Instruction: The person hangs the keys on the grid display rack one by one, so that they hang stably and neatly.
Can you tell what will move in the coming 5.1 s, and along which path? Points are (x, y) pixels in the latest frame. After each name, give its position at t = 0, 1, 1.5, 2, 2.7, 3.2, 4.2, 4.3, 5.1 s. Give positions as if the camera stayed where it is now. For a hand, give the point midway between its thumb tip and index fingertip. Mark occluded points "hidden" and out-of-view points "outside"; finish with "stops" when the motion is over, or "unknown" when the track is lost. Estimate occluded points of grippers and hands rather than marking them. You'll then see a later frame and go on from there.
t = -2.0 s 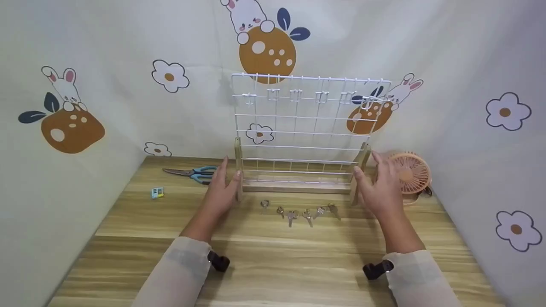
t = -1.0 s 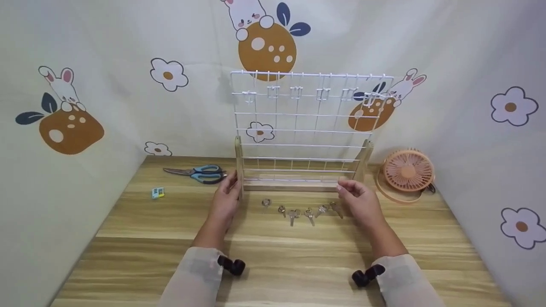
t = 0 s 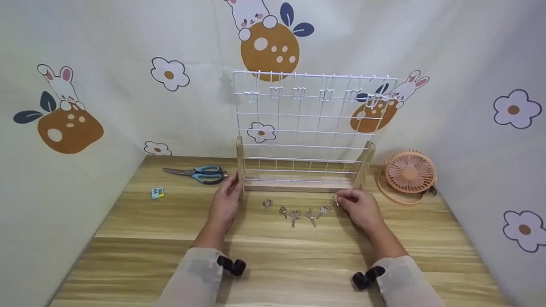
brass key with ring: (336, 203) (263, 131) (248, 113) (253, 106) stops
right hand: (333, 199) (266, 119) (248, 99) (275, 129) (320, 174) (324, 193) (323, 209) stops

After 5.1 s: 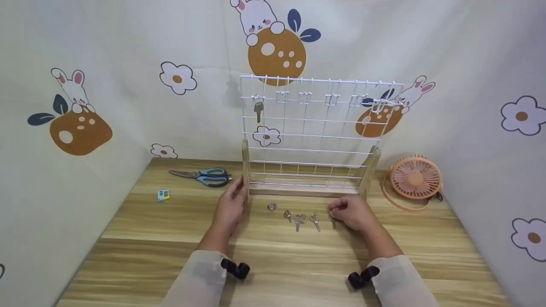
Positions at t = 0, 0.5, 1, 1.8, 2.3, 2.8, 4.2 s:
silver key with ring: (332, 218) (318, 192) (293, 138) (276, 107) (280, 104) stops
right hand: (327, 214) (314, 185) (293, 128) (281, 96) (293, 137) (314, 187) (311, 218)

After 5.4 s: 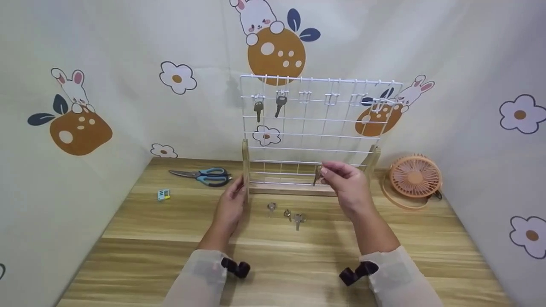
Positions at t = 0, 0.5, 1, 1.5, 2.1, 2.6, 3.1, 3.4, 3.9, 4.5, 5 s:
silver key with ring: (317, 175) (311, 119) (301, 105) stops
silver key with ring: (298, 220) (298, 220) (298, 220) (298, 220) (298, 220) (298, 220) (298, 220) (298, 221) (302, 220) (313, 196) (328, 175)
right hand: (319, 170) (314, 107) (307, 94) (307, 113) (315, 174) (304, 197) (301, 214) (300, 219) (302, 211) (313, 190) (332, 165)

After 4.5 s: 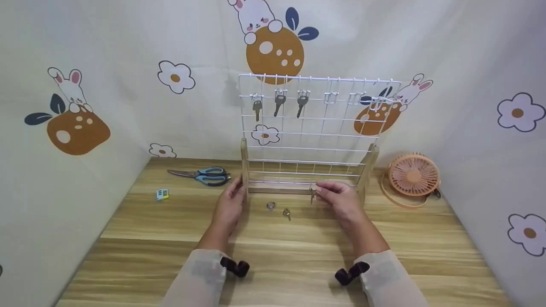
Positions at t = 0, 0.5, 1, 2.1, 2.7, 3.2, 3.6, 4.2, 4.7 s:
silver key with ring: (312, 195) (327, 174) (340, 120) (329, 106) stops
small key with ring: (287, 213) (287, 213) (287, 213) (287, 213) (287, 213) (287, 213) (287, 215) (288, 215) (290, 198)
right hand: (312, 189) (331, 164) (344, 107) (303, 156) (286, 192) (282, 208) (282, 214) (282, 211) (287, 197)

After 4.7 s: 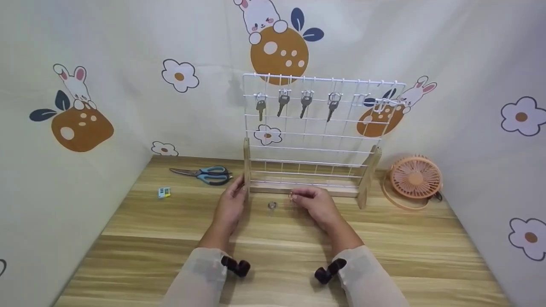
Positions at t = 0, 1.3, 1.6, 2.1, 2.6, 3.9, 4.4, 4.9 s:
small key with ring: (292, 199) (362, 108) (361, 106) stops
right hand: (289, 197) (372, 101) (369, 99) (359, 108) (306, 156) (269, 207) (266, 210) (264, 210)

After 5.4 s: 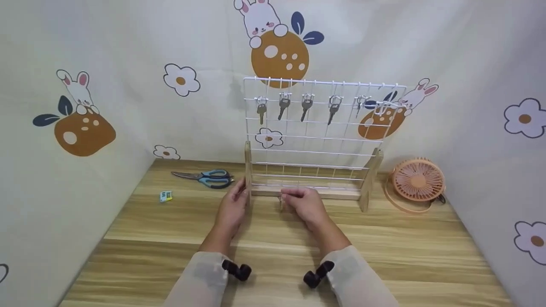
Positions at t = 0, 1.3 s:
small silver key with ring: (282, 201) (398, 115)
right hand: (278, 197) (405, 103)

